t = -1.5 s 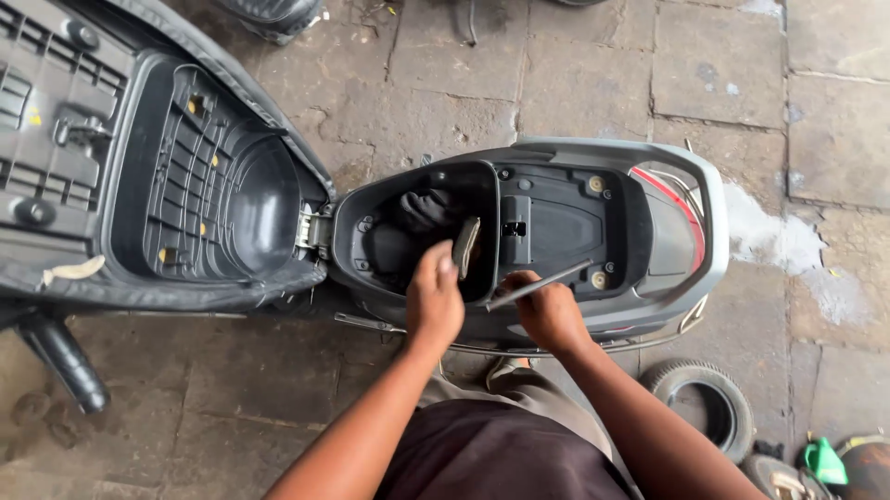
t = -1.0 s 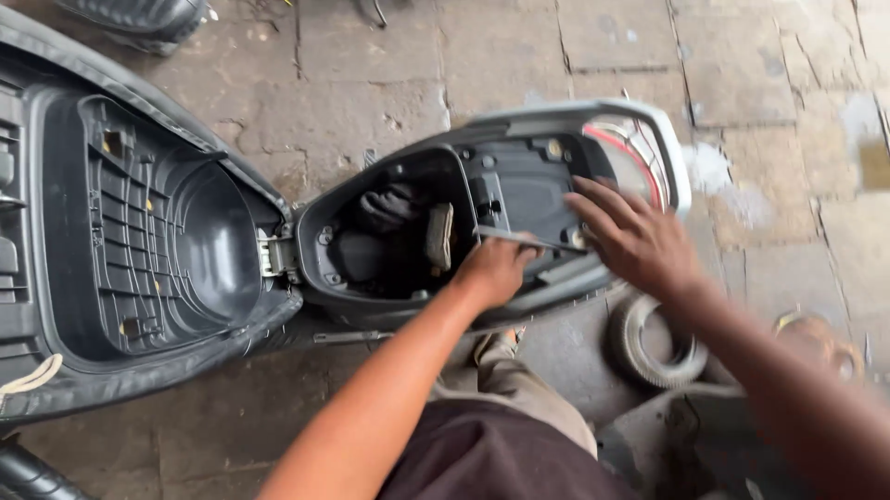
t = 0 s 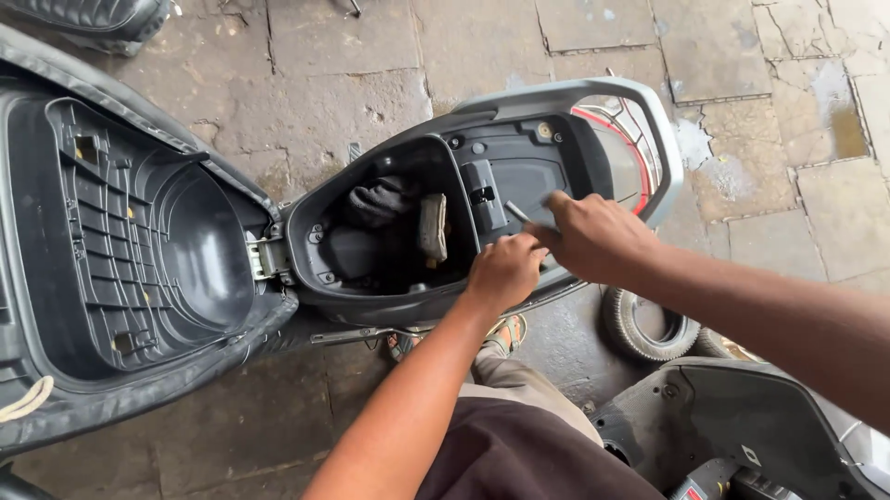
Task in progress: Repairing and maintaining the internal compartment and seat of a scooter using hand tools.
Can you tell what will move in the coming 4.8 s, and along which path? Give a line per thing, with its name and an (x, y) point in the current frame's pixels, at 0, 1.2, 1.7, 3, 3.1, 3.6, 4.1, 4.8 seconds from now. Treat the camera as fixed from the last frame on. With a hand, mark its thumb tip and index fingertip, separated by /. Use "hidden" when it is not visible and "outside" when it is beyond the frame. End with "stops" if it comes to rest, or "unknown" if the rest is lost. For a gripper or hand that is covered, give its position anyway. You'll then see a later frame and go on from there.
metal T-handle socket wrench: (531, 228) (548, 251) (545, 245) hidden hidden hidden (504, 179) (502, 97)
left hand: (542, 248)/(536, 251) (539, 259)/(537, 254) (531, 255)/(536, 252) (534, 182)/(558, 196) (543, 182)/(565, 201) (554, 194)/(570, 223) (523, 169)/(545, 177) (513, 96)/(505, 93)
right hand: (535, 235)/(566, 235) (552, 243)/(539, 217) (541, 260)/(514, 256) (507, 260)/(501, 239) (507, 241)/(509, 231) (501, 243)/(505, 233) (515, 189)/(510, 186) (529, 80)/(503, 87)

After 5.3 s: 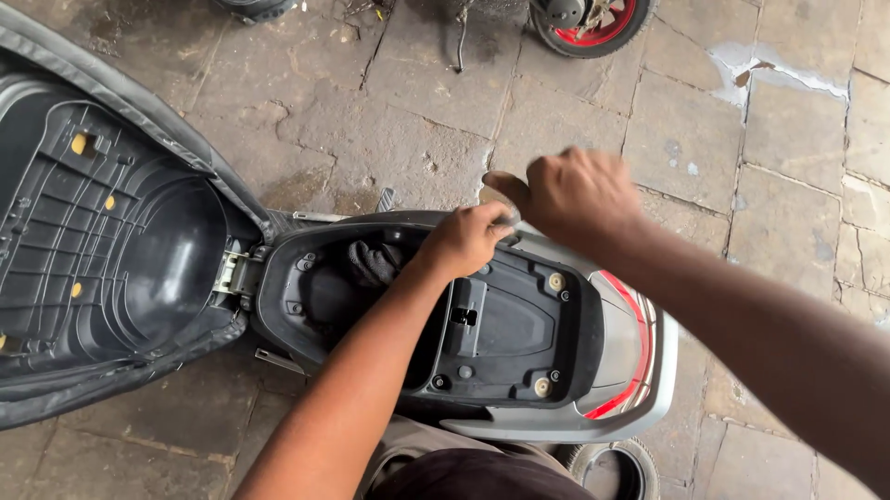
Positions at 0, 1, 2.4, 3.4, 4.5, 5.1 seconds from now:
metal T-handle socket wrench: (509, 219) (516, 212) (483, 198) (515, 198) (493, 224) (491, 188)
right hand: (503, 190)/(555, 222) (521, 167)/(504, 152) (473, 207)/(486, 143) (487, 195)/(499, 166) (501, 241)/(538, 228) (477, 183)/(482, 175)

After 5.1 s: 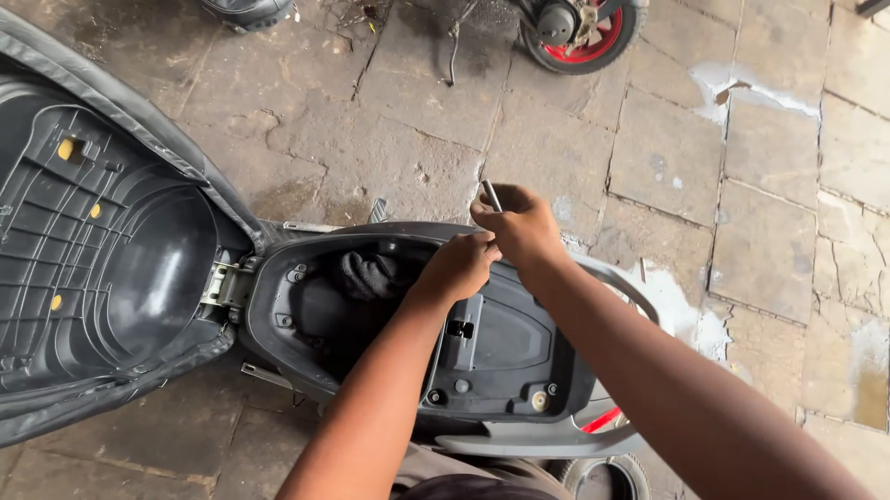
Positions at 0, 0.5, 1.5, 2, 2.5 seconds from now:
metal T-handle socket wrench: (495, 208) (496, 244) (453, 242) (454, 233) (450, 229)
left hand: (501, 249)/(496, 249) (498, 250)/(500, 245) (237, 448)/(231, 447) (232, 455)/(228, 456) (234, 443)/(233, 443)
right hand: (483, 205)/(488, 195) (512, 247)/(529, 240) (495, 233)/(513, 240) (500, 221)/(514, 233) (507, 218)/(515, 221)

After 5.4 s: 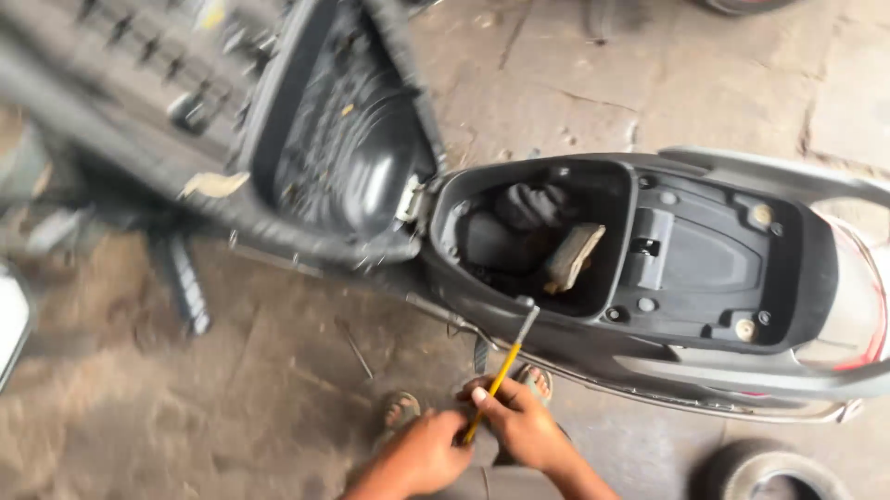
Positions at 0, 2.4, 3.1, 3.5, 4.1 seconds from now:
yellow screwdriver shaft: (502, 369) outside outside outside (549, 223)
green screwdriver handle: hidden (280, 421) outside outside (655, 304)
left hand: (458, 464)/(453, 449) outside outside outside (568, 231)/(577, 244)
right hand: (472, 401)/(462, 400) (282, 407)/(287, 406) outside outside (640, 311)/(641, 291)

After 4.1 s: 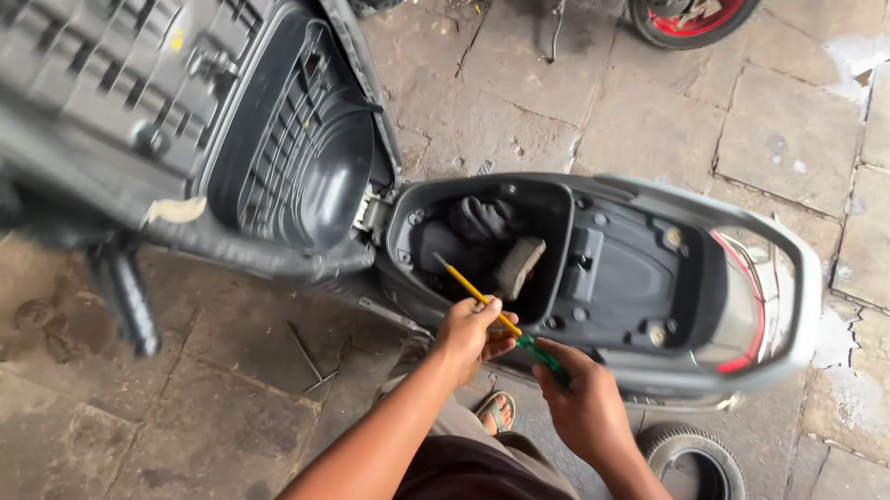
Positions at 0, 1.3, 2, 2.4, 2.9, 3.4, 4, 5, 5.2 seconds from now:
yellow screwdriver shaft: (476, 293) (426, 176) (424, 173) (419, 172) (416, 160) (424, 167) stops
green screwdriver handle: (545, 360) (456, 184) (448, 171) (439, 170) (443, 173) (458, 180) (452, 183) stops
left hand: (491, 297)/(499, 304) (448, 210)/(449, 213) (444, 211)/(448, 214) (436, 215)/(438, 215) (446, 191)/(448, 204) (451, 193)/(461, 199) (455, 209)/(458, 212) stops
right hand: (533, 368)/(539, 347) (468, 215)/(468, 208) (466, 205)/(458, 197) (463, 220)/(447, 205) (451, 187)/(453, 179) (473, 196)/(484, 209) (457, 186)/(474, 193) (464, 188)/(467, 210) (461, 198)/(458, 186)

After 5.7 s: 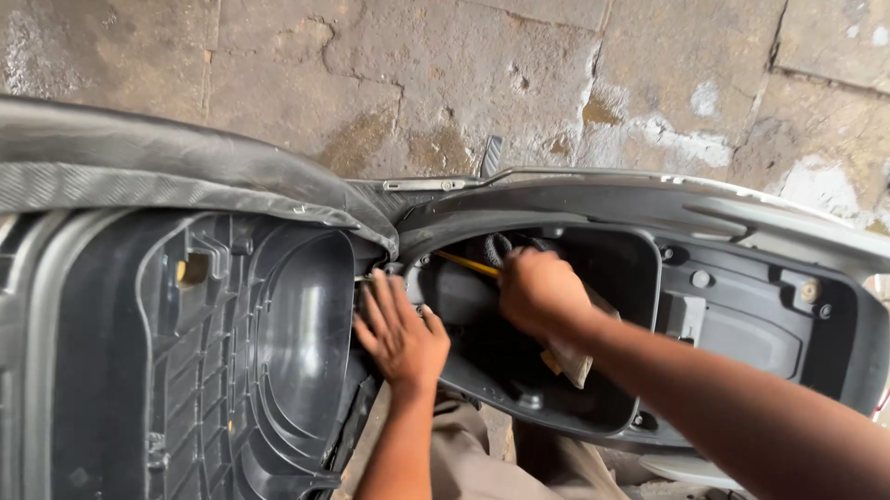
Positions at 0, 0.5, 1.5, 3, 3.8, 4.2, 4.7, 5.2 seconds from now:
yellow screwdriver shaft: (467, 262) (456, 253) (509, 337) (378, 326) stops
green screwdriver handle: hidden hidden (609, 421) (457, 362) hidden hidden hidden hidden
small black ring: hidden hidden hidden hidden outside (394, 436) (378, 435) (362, 437)
left hand: (430, 311)/(408, 281) (409, 302)/(376, 266) (402, 299)/(375, 263) (455, 320)/(456, 312) outside/(444, 486) (388, 449)/(404, 421) (388, 431)/(397, 407) (359, 455)/(359, 440)
right hand: (508, 279)/(515, 278) (503, 277)/(504, 264) (583, 403)/(592, 391) (450, 439)/(448, 406) (434, 496)/(430, 476) (404, 439)/(401, 423) (384, 448)/(389, 438) (378, 435)/(369, 421)

